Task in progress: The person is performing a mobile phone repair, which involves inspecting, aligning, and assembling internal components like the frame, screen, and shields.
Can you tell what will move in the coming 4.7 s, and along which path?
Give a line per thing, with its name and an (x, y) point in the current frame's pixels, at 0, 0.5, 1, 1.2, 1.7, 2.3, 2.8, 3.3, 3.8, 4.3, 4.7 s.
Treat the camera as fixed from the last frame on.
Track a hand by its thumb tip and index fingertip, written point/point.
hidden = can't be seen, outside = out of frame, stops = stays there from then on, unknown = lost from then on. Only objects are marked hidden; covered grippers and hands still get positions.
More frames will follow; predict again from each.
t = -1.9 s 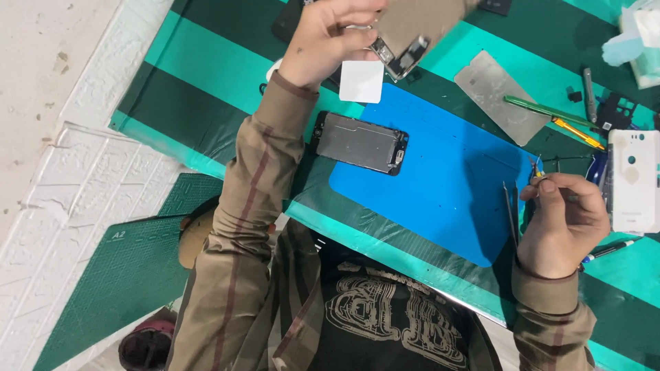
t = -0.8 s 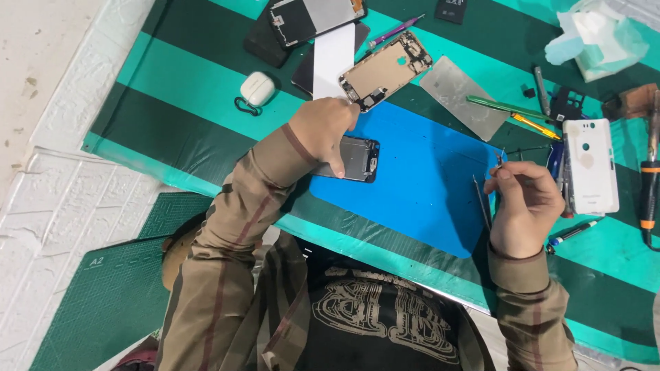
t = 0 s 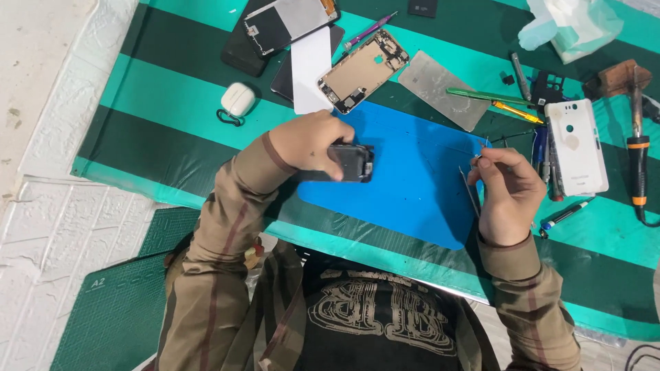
phone screen assembly with silver backplate: (346, 163) (409, 116) (417, 104) (414, 99) (414, 103) (414, 110) (413, 107) (412, 104) (413, 104) (415, 110) (418, 104)
tiny silver metal bracket: (477, 157) (452, 167) (444, 172) hidden hidden hidden hidden hidden hidden (438, 180) (455, 183)
left hand: (341, 179)/(335, 154) (407, 137)/(400, 94) (410, 154)/(388, 65) (406, 151)/(378, 66) (411, 168)/(376, 72) (411, 172)/(379, 78) (413, 169)/(374, 73) (412, 168)/(370, 72) (410, 172)/(372, 74) (413, 177)/(371, 82) (409, 161)/(369, 76)
right hand: (484, 159)/(483, 155) (448, 173)/(454, 162) (444, 179)/(452, 168) (441, 180)/(446, 173) (442, 178)/(445, 170) (439, 183)/(442, 178) (438, 184)/(443, 179) (436, 182)/(441, 179) (433, 185)/(441, 172) (429, 184)/(446, 173) (447, 182)/(461, 177)

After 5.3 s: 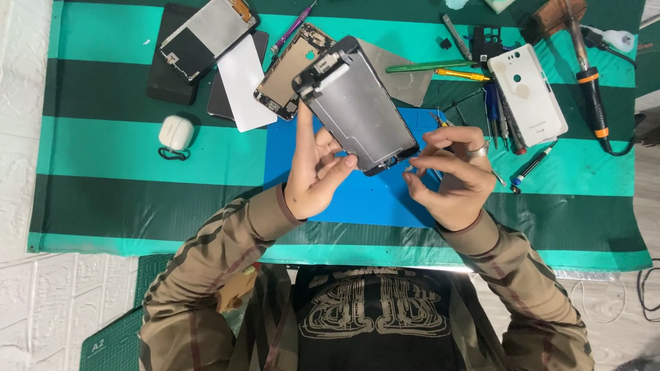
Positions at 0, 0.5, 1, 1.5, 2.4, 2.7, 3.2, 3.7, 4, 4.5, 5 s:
phone screen assembly with silver backplate: (357, 106) (379, 132) (406, 162) (410, 170) (369, 121) (353, 109) stops
left hand: (352, 153)/(303, 85) (365, 170)/(345, 103) (373, 186)/(380, 124) (379, 194)/(393, 136) (346, 163)/(321, 102) (340, 153)/(300, 88) (340, 150)/(292, 85) (344, 153)/(294, 88) (344, 153)/(295, 91) (341, 155)/(294, 98) (342, 157)/(297, 99)
right hand: (403, 166)/(412, 157) (400, 170)/(404, 168) (391, 187)/(388, 190) (402, 183)/(399, 186) (412, 166)/(415, 162) (412, 164)/(415, 160) (409, 159)/(413, 154) (403, 163)/(409, 157) (399, 167)/(404, 162) (403, 165)/(408, 159) (403, 162)/(408, 158)

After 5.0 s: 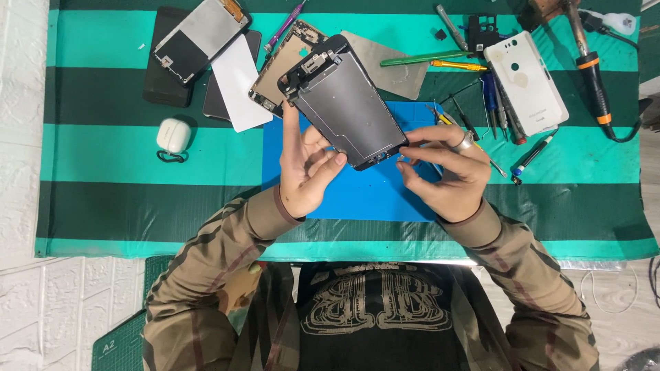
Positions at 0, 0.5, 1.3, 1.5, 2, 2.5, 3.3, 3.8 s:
tiny silver metal bracket: (400, 158) (419, 145) (386, 184) stops
left hand: (338, 153)/(290, 97) (337, 148)/(285, 85) (331, 144)/(275, 84) (333, 142)/(277, 83) (348, 152)/(289, 82) (338, 147)/(307, 84) (339, 148)/(312, 85) (343, 153)/(308, 81)
right hand: (398, 156)/(403, 152) (414, 144)/(421, 140) (394, 186)/(386, 184) (396, 177)/(391, 181) (385, 175)/(387, 169) stops

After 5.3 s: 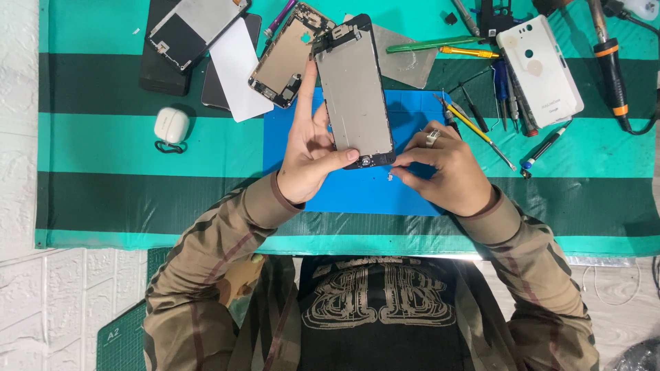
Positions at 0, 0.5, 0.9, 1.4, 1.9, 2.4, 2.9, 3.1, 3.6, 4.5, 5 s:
phone screen assembly with silver backplate: (354, 93) (357, 92) (355, 91) (358, 91) (358, 91) (359, 91) (359, 91) (359, 92) (362, 95) (393, 126) (395, 127)
left hand: (357, 148)/(307, 66) (361, 149)/(307, 66) (355, 141)/(303, 65) (366, 158)/(304, 65) (362, 155)/(307, 67) (361, 157)/(308, 68) (362, 157)/(306, 67) (364, 157)/(305, 65) (368, 158)/(306, 71) (374, 179)/(358, 82) (372, 175)/(360, 89)
right hand: (389, 173)/(393, 164) (389, 173)/(395, 164) (389, 174)/(392, 164) (390, 173)/(393, 164) (389, 174)/(394, 164) (390, 174)/(397, 166) (390, 173)/(396, 166) (389, 174)/(398, 166) (387, 198)/(376, 178) (401, 164)/(406, 156) (399, 162)/(402, 156)

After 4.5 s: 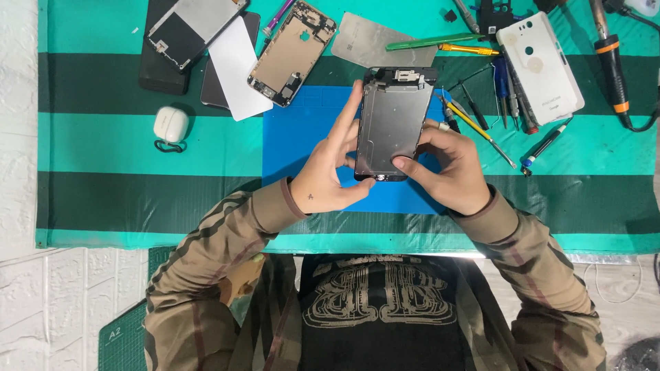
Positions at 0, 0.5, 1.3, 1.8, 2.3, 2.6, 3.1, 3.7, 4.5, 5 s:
phone screen assembly with silver backplate: (393, 124) (395, 125) (394, 125) (385, 129) (381, 133) (381, 135) (379, 135) (368, 147) stops
left hand: (374, 177)/(357, 80) (372, 173)/(359, 87) (369, 168)/(365, 102) (380, 169)/(373, 100) (374, 165)/(357, 91) (375, 164)/(353, 84) (373, 165)/(342, 81) (333, 115)/(340, 109) (318, 117)/(330, 111) (307, 122)/(331, 116)
right hand: (400, 162)/(405, 154) (399, 160)/(402, 154) (405, 147)/(400, 151) (408, 152)/(402, 157) (403, 154)/(397, 163) (401, 154)/(395, 164) (399, 159)/(395, 168) (397, 162)/(393, 171) (399, 156)/(392, 163) (401, 155)/(392, 160)

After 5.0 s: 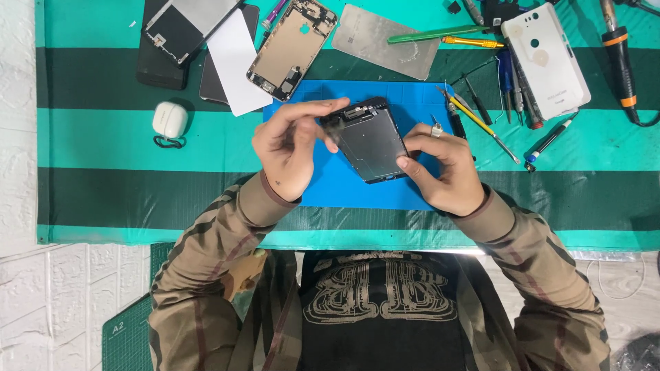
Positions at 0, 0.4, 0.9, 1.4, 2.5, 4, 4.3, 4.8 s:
phone screen assembly with silver backplate: (366, 141) (367, 140) (368, 139) (371, 138) (373, 129) (381, 122) stops
left hand: (307, 117)/(331, 111) (358, 147)/(325, 106) (331, 124)/(316, 105) (323, 123)/(319, 102) (326, 120)/(308, 81) (320, 108)/(323, 91) (308, 104)/(321, 94) (308, 115)/(324, 103)
right hand: (403, 151)/(393, 156) (399, 154)/(392, 154) (403, 153)/(395, 151) (404, 149)/(396, 149) (408, 147)/(405, 133) (396, 154)/(417, 115) (401, 151)/(418, 118) (405, 148)/(422, 118)

